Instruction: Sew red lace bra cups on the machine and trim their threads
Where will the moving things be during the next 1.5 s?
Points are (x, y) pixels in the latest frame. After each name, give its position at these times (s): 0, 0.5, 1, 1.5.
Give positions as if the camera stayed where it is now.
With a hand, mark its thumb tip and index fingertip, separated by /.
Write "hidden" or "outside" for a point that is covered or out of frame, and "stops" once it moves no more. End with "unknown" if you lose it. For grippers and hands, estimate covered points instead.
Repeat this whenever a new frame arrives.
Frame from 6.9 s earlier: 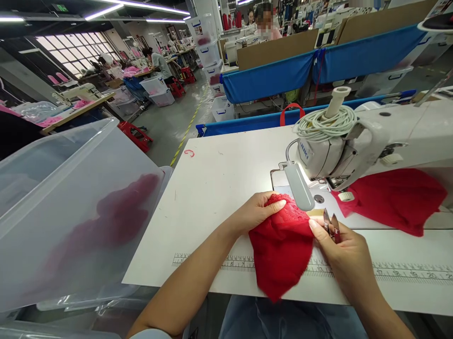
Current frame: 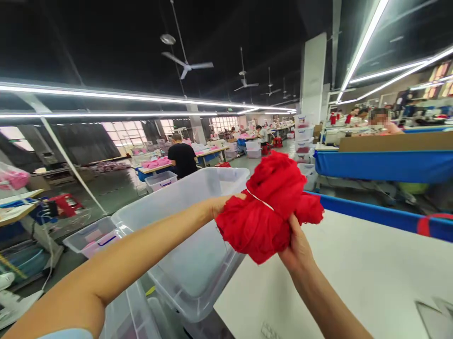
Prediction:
small tied bundle of red fabric: (309, 208) (292, 215) (318, 218) (318, 218)
large bundle of red bra cups: (263, 207) (356, 332) (364, 308) (372, 312)
white tie string: (259, 199) (344, 293) (355, 286) (351, 307)
left hand: (255, 192)/(258, 193) (288, 224)/(283, 206) (327, 243)/(327, 244) (362, 322)/(343, 303)
right hand: (289, 208)/(279, 201) (360, 305)/(351, 302) (377, 298)/(358, 289) (368, 311)/(360, 284)

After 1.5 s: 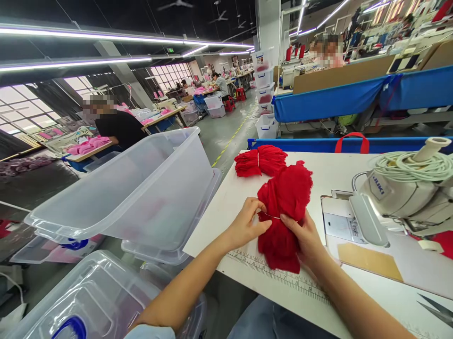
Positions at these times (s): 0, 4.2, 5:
large bundle of red bra cups: (285, 215) (243, 196) (243, 196)
red lace bra cup: hidden (295, 209) (324, 267)
white tie string: (273, 217) hidden outside
left hand: (276, 224)/(268, 217) (304, 221)/(307, 224) (325, 247)/(321, 259)

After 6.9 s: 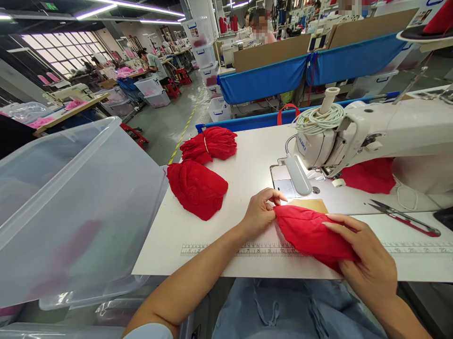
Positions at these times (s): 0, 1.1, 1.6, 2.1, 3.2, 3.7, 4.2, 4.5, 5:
red lace bra cup: (315, 235) (331, 246) (327, 246) (298, 227) (299, 236) (291, 230) (277, 234) (269, 223) (270, 209)
left hand: (283, 212)/(286, 205) (294, 205)/(292, 213) (300, 214)/(297, 218) (263, 184)/(263, 198) (293, 211)/(295, 217) (287, 186)/(292, 200) (273, 177)/(272, 188) (264, 178)/(268, 186) (263, 187)/(268, 191)
right hand: (346, 247)/(322, 224) (343, 218)/(339, 219) (333, 212)/(330, 213) (310, 220)/(297, 203) (309, 220)/(302, 216) (298, 227)/(305, 239) (284, 242)/(303, 267) (282, 229)/(296, 251) (303, 213)/(292, 209)

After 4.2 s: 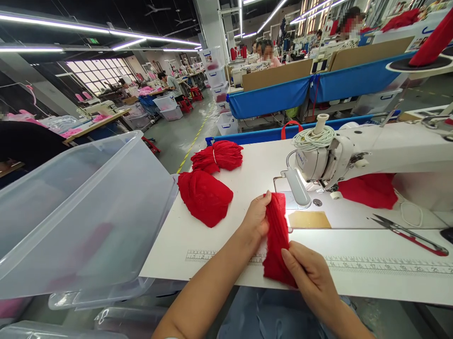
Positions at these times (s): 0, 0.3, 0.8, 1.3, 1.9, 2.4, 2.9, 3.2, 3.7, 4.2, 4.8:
red lace bra cup: (278, 240) (271, 230) (272, 216) (288, 231) (272, 230) (290, 216) (301, 217) (293, 241) (299, 272) (315, 254) (314, 253)
left hand: (276, 187)/(275, 197) (268, 187)/(271, 195) (266, 195)/(270, 199) (269, 196)/(265, 199) unknown
right hand: (284, 247)/(303, 273) (282, 236)/(296, 258) (302, 221)/(293, 217) (307, 225)/(288, 219) (272, 249)/(284, 274) (309, 225)/(300, 222) (330, 224)/(333, 236) (315, 231)/(314, 235) (319, 221)/(317, 220) (328, 235)/(325, 227) (329, 238)/(328, 233)

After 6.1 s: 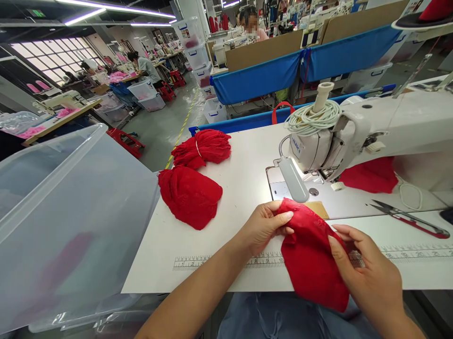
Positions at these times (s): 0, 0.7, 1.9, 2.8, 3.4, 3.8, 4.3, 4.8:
red-handled thread snips: (411, 219) (411, 219) (403, 225) (320, 239) (337, 234) (348, 231) (329, 228) (327, 222)
red lace bra cup: (314, 254) (295, 265) (296, 265) (293, 269) (301, 267) (284, 259) (285, 265) (284, 267)
left hand: (302, 215)/(300, 218) (291, 222)/(294, 221) (305, 231)/(308, 211) (297, 242)/(317, 228) (283, 249)/(286, 259) (306, 229)/(299, 217) (304, 234)/(293, 221) (305, 239)/(292, 222)
right hand: (331, 238)/(330, 232) (324, 232)/(326, 238) (411, 235)/(405, 233) (318, 239)/(312, 237) unknown

